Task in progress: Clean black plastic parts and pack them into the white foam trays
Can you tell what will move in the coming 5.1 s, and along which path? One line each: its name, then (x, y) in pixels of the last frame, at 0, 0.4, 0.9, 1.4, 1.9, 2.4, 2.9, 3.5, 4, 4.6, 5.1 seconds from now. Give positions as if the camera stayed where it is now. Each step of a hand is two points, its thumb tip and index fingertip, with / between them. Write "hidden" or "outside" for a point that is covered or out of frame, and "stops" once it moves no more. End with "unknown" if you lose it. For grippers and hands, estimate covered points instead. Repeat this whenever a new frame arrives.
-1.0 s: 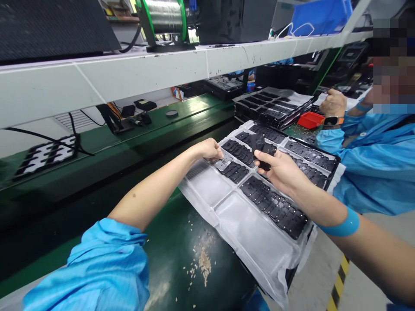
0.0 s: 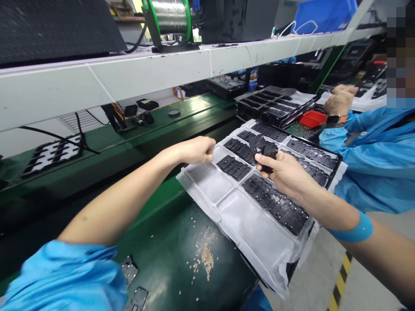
bunch of black plastic parts: (265, 153) (231, 155) (252, 143) (261, 150) (235, 165) (254, 156) (246, 153) (222, 153) hidden hidden hidden
flat black plastic part: hidden (219, 151) (222, 161) (226, 160) hidden hidden hidden hidden hidden hidden hidden
flat black plastic part: hidden hidden hidden hidden (218, 162) (223, 153) (220, 157) hidden hidden hidden hidden
flat black plastic part: (128, 271) (128, 271) (128, 271) (128, 271) (128, 271) (128, 271) (128, 271) (128, 271) (128, 271) (128, 267) (167, 270)
flat black plastic part: hidden hidden hidden hidden hidden hidden hidden hidden hidden (127, 274) (166, 283)
left hand: (206, 163)/(209, 164) (221, 170)/(215, 170) (215, 160)/(214, 158) (206, 155)/(205, 156) (223, 174)/(216, 175) (224, 152)/(220, 149) (225, 155)/(221, 152) (220, 156)/(216, 152) (168, 163)/(163, 167) (117, 301)/(113, 286) (161, 286)/(158, 283)
right hand: (252, 157)/(260, 159) (219, 162)/(228, 163) (240, 147)/(249, 147) (246, 154)/(254, 155) (221, 174)/(229, 173) (251, 154)/(252, 151) (245, 153)/(247, 154) (238, 159)/(236, 156) unknown

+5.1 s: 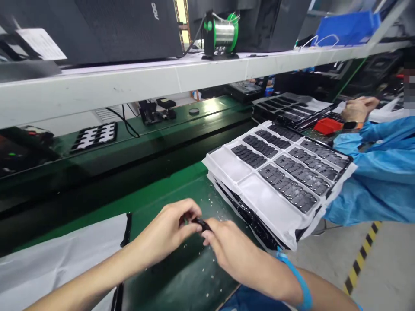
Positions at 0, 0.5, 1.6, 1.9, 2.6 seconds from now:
flat black plastic part: (200, 224) (249, 156) (239, 143) hidden hidden
flat black plastic part: (204, 226) (273, 184) (283, 178) (272, 150) (237, 142)
left hand: (201, 226)/(198, 225) (240, 157)/(236, 164) (239, 144)/(240, 144) (265, 143)/(261, 146) (237, 140)/(236, 139)
right hand: (205, 233)/(200, 237) (268, 182)/(260, 193) (282, 175)/(288, 192) (269, 151)/(267, 163) (270, 167)/(265, 168)

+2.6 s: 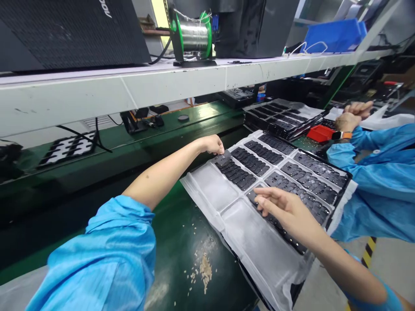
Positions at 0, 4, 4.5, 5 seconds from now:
black tray with white foam liner: (23, 292) hidden outside hidden
right hand: (256, 197)/(252, 193) outside unknown

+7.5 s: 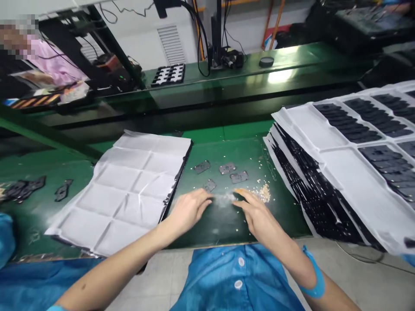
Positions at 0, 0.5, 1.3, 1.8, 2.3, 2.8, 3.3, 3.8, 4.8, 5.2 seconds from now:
flat black plastic part: (208, 186) (209, 190) (208, 207) (187, 196) (287, 163) (383, 223) (386, 221) stops
flat black plastic part: (202, 167) (202, 167) (202, 167) (196, 170) (221, 183) outside outside (376, 215) (379, 214) (379, 214)
left hand: (209, 201)/(213, 199) (209, 196)/(210, 191) (203, 212)/(201, 212) (188, 192)/(187, 189) (303, 151)/(290, 145) (400, 223)/(413, 213) outside (384, 212)/(386, 204) (224, 175)/(224, 168) (229, 166)/(226, 168)
right hand: (247, 208)/(233, 205) (246, 176)/(239, 178) (211, 208)/(216, 206) (202, 168)/(199, 166) (227, 186)/(225, 186) outside outside outside (239, 174)/(234, 166) (229, 170)/(228, 173)

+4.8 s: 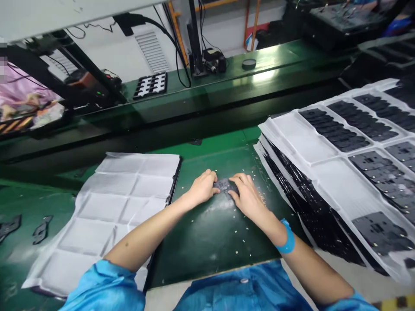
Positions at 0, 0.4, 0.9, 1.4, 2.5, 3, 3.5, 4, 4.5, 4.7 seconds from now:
flat black plastic part: (222, 185) (222, 186) (258, 205) (248, 211) (240, 209) (238, 214) (241, 215) (241, 215) (239, 218) (240, 219)
left hand: (219, 191)/(217, 183) (221, 186)/(218, 187) (251, 209)/(246, 212) (242, 215)/(240, 222) (236, 212)/(234, 217) (226, 210)/(227, 222) (229, 216)/(235, 222) (229, 212)/(231, 222) (227, 216)/(227, 226) (228, 220)/(232, 225)
right hand: (233, 190)/(227, 182) (222, 189)/(221, 192) (260, 200)/(254, 201) (259, 210)/(250, 208) (249, 214)/(241, 206) (243, 216)/(243, 228) (248, 216)/(250, 230) (247, 217)/(248, 230) (244, 221)/(245, 234) (247, 220)/(248, 233)

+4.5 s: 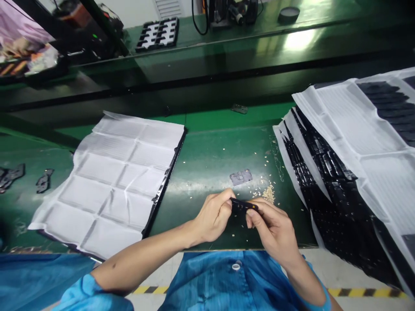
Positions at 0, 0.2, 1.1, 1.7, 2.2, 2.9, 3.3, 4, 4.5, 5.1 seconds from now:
flat black plastic part: (244, 206) (244, 207) (237, 189) (247, 207) (246, 216) (237, 217) (237, 219) (235, 220) (233, 217) (255, 201)
left hand: (229, 200)/(228, 211) (230, 204)/(233, 211) (233, 192)/(233, 201) (244, 210)/(237, 233) (241, 216)/(237, 235) (225, 208)/(234, 220) (224, 210)/(235, 219) (225, 210)/(236, 220) (222, 204)/(227, 224) (204, 175)/(192, 158)
right hand: (249, 210)/(247, 224) (253, 208)/(252, 222) (264, 202)/(253, 196) (260, 203)/(255, 203) (259, 208)/(257, 214) (248, 216)/(245, 218) (246, 219)/(243, 218) (247, 218)/(243, 219) (241, 224)/(238, 215) (262, 201)/(264, 198)

